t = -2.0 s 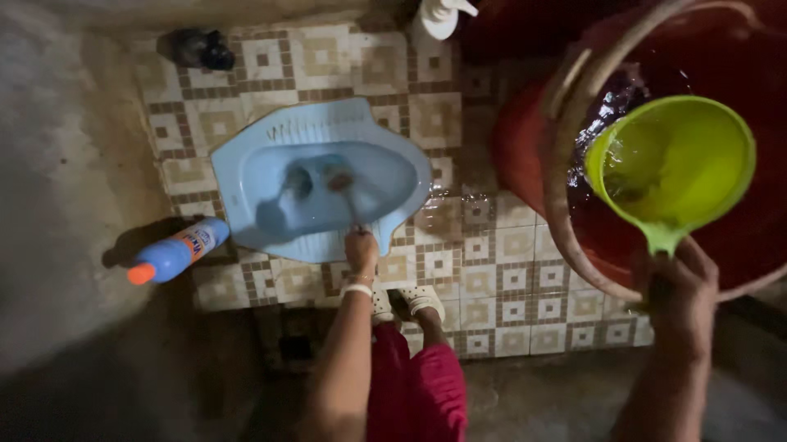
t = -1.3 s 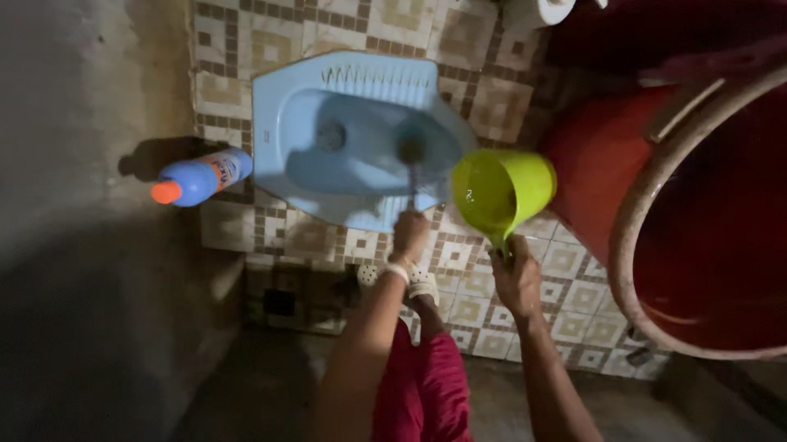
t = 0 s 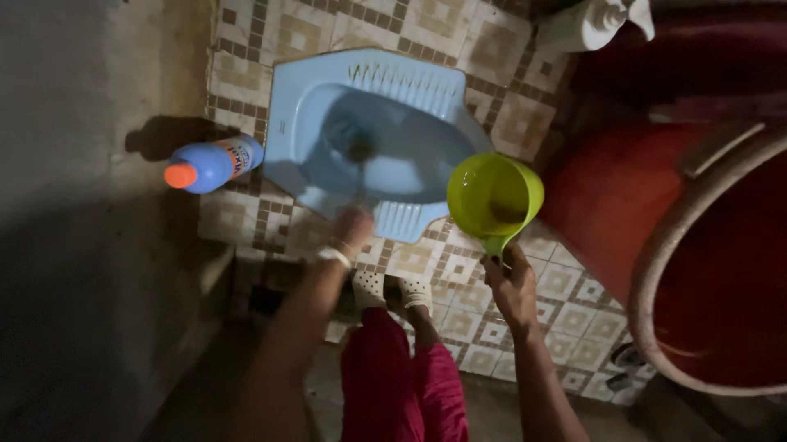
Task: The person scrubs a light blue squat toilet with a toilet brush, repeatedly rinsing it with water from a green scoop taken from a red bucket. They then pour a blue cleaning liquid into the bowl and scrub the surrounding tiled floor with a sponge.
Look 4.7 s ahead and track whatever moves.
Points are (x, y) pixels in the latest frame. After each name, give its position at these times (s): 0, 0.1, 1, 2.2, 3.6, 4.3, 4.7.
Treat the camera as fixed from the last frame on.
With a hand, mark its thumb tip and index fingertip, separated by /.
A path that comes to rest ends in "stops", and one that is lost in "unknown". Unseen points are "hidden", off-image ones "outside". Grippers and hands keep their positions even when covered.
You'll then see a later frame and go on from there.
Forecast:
toilet brush with teal head: (359, 151) (398, 148) (361, 144) (434, 170) (366, 148) (403, 147) (426, 156)
green water scoop: (494, 198) (488, 182) (493, 182) (519, 182) (498, 157) (690, 210) (686, 177)
left hand: (367, 214)/(366, 213) (385, 219)/(386, 210) (383, 203)/(373, 187) (408, 218)/(406, 208) (393, 213)/(391, 205) (397, 219)/(392, 211) (407, 230)/(407, 216)
right hand: (488, 255)/(490, 246) (484, 249)/(485, 241) (478, 244)/(482, 232) (497, 244)/(506, 235) (478, 231)/(482, 219) (644, 230)/(662, 218) (653, 235)/(652, 223)

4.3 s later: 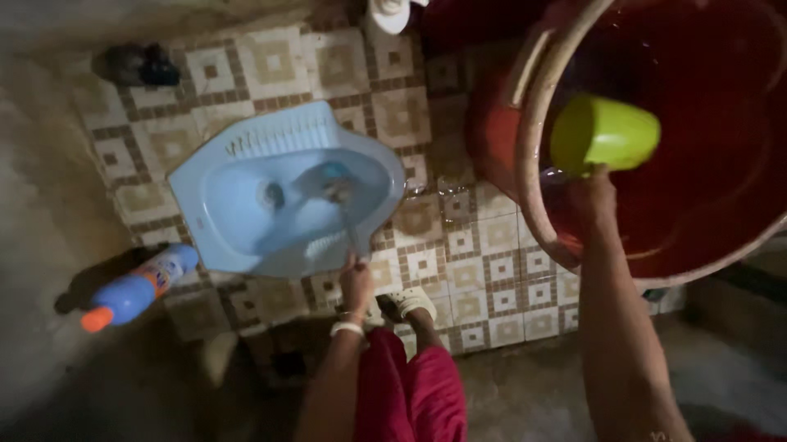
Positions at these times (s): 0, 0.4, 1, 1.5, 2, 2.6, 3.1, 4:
toilet brush with teal head: (337, 193) (362, 190) (314, 203) (209, 235) (303, 240) (285, 225) (300, 213) (321, 196)
green water scoop: (603, 136) (576, 114) (443, 223) (282, 205) (268, 236) (290, 222) (359, 195) (557, 169)
left hand: (360, 257)/(356, 251) (375, 263)/(371, 249) (356, 239)/(354, 226) (236, 269)/(250, 272) (329, 269)/(342, 272) (316, 267)/(320, 255) (324, 257)/(334, 260) (355, 248)/(360, 242)
right hand: (572, 172)/(584, 153) (575, 177)/(570, 167) (457, 305)/(460, 280) (311, 265)/(307, 249) (310, 288)/(293, 276) (337, 283)/(316, 266) (369, 273)/(369, 251) (545, 204)/(535, 188)

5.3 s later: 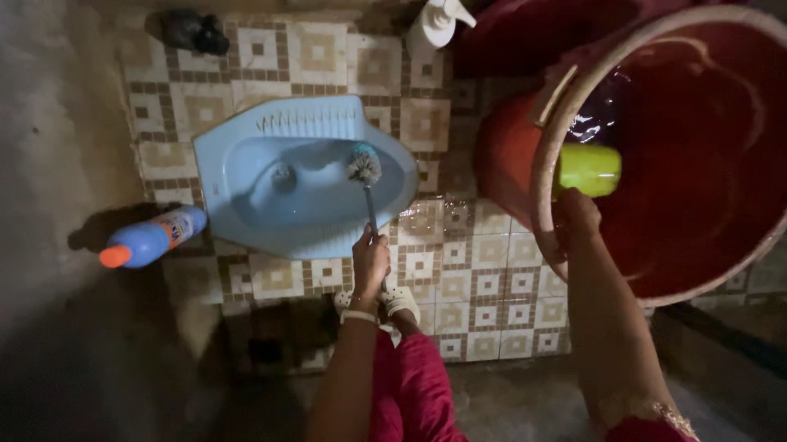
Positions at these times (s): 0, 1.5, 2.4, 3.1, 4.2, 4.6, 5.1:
toilet brush with teal head: (364, 172) (308, 203) hidden hidden (263, 331) stops
green water scoop: (588, 171) (297, 231) (244, 365) (260, 307) (249, 285) (252, 267) (547, 216)
black hand scrub brush: hidden (345, 342) (345, 342) hidden (245, 307) (236, 281) (253, 195)
left hand: (385, 238)/(380, 223) (321, 340)/(315, 328) (271, 418)/(269, 417) (287, 353)/(283, 355) (233, 314)/(244, 300) (231, 267)/(240, 271) (261, 196)/(242, 175)
right hand: (560, 188)/(556, 184) (347, 278)/(338, 260) (304, 396)/(291, 386) (317, 339)/(303, 322) (311, 333)/(292, 320) (311, 337)/(298, 318) (453, 301)/(482, 283)

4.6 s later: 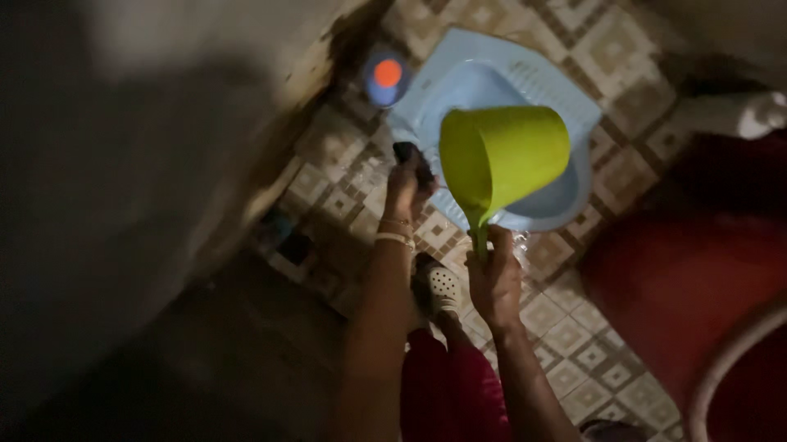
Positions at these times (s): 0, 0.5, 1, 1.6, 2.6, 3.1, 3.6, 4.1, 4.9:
green water scoop: (500, 157) outside outside hidden hidden hidden hidden hidden hidden
blue cleaner bottle: (386, 80) (386, 80) (386, 80) (386, 80) (386, 80) (386, 80) (386, 80) (386, 80) (417, 20)
orange bottle cap: (387, 72) (387, 72) (387, 72) (387, 72) (387, 72) (387, 72) hidden hidden (433, 1)
black hand scrub brush: (413, 163) (518, 115) (528, 85) (475, 47) (341, 137) (449, 122) (585, 102) (605, 130) (412, 109)
crumpled dark plastic bag: outside outside outside outside (341, 172) hidden hidden hidden hidden
white pump bottle: (742, 115) (742, 115) (742, 115) (742, 115) (742, 115) (742, 115) (731, 109) (672, 219) (610, 223)
left hand: (422, 151)/(423, 160) (520, 120)/(512, 96) (528, 91)/(522, 67) (475, 62)/(463, 37) (335, 135)/(334, 113) (442, 122)/(447, 100) (580, 102)/(586, 87) (603, 129)/(609, 119) (402, 107)/(397, 98)
right hand: (474, 251)/(487, 226) (667, 317)/(714, 322) (661, 222)/(683, 211) outside (372, 174)/(361, 169) (592, 110)/(604, 110) (715, 101)/(761, 107) (679, 214)/(713, 215) (415, 81)/(440, 28)

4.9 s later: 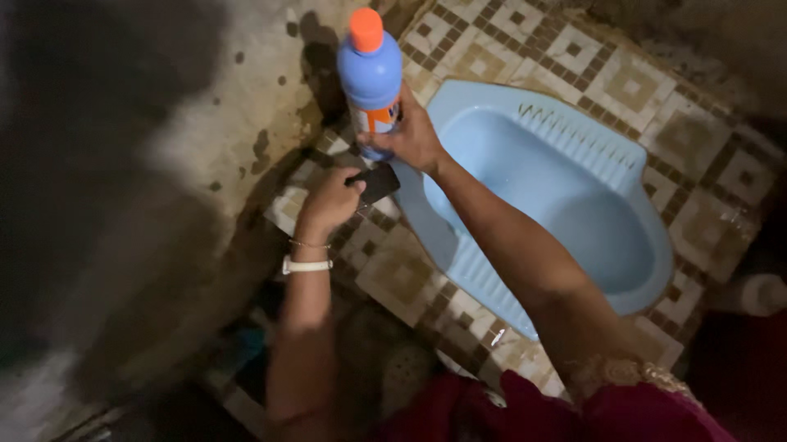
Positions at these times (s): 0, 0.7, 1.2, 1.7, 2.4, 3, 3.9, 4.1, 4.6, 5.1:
blue cleaner bottle: (373, 92) (493, 176) (495, 181) (672, 189) (593, 101) (497, 144) (746, 220) (770, 271) outside outside
orange bottle cap: (365, 28) (447, 84) (460, 81) (474, 111) (392, 118) hidden hidden hidden hidden (504, 237)
black hand scrub brush: (374, 184) (373, 187) (372, 189) (372, 189) (368, 189) (365, 190) (438, 168) (497, 168) (556, 182) (469, 193)
left hand: (362, 186)/(357, 177) (442, 90)/(477, 68) (480, 94)/(472, 60) (477, 117)/(459, 101) (406, 127)/(388, 108) (377, 206)/(340, 179) (446, 188)/(416, 175) (498, 189)/(467, 176) (549, 200)/(520, 181) (475, 196)/(450, 178)
right hand: (367, 142)/(390, 75) (515, 213)/(482, 175) (492, 218)/(496, 168) (654, 219)/(701, 181) (580, 138)/(615, 88) (510, 184)/(517, 132) (707, 240)/(772, 220) (732, 282)/outside outside outside

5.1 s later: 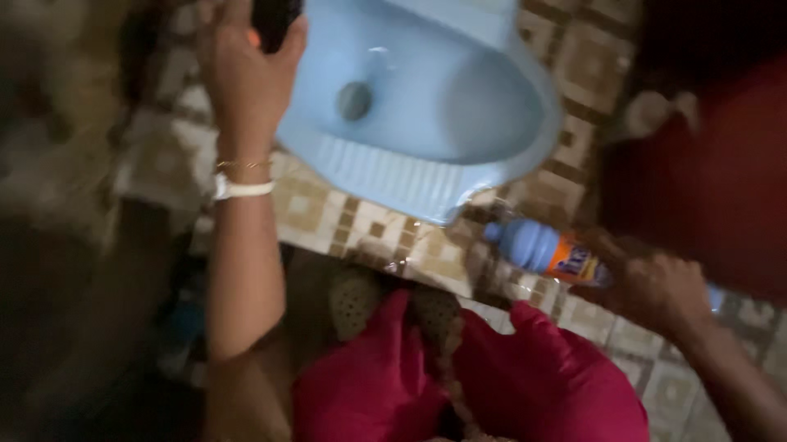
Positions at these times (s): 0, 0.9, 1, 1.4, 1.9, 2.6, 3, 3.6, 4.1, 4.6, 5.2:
blue cleaner bottle: (573, 260) (469, 166) (516, 179) (530, 178) (579, 46) (526, 91) (407, 63) (321, 112) (316, 129) (321, 129) (323, 131)
orange bottle cap: (255, 38) (146, 144) (162, 136) (214, 107) (204, 102) hidden hidden (192, 33) (186, 32) (183, 35) (198, 29)
black hand scrub brush: (275, 21) (127, 110) (148, 104) (211, 75) (202, 57) (313, 24) (250, 98) (204, 149) (204, 149) (204, 149) hidden
left hand: (300, 29)/(259, 11) (179, 115)/(156, 127) (196, 107)/(171, 116) (251, 86)/(222, 92) (248, 80)/(216, 78) (328, 33)/(340, 65) (282, 102)/(252, 104) (196, 57)/(183, 29) (171, 45)/(185, 2) (178, 54)/(170, 7) (177, 56)/(142, 6)
right hand: (574, 296)/(585, 233) (479, 198)/(474, 144) (518, 209)/(515, 158) (531, 213)/(541, 155) (559, 80)/(598, 25) (510, 124)/(527, 74) (389, 109)/(407, 35) (319, 155)/(322, 90) (315, 165)/(304, 90) (323, 166)/(311, 95) (325, 170)/(309, 88)

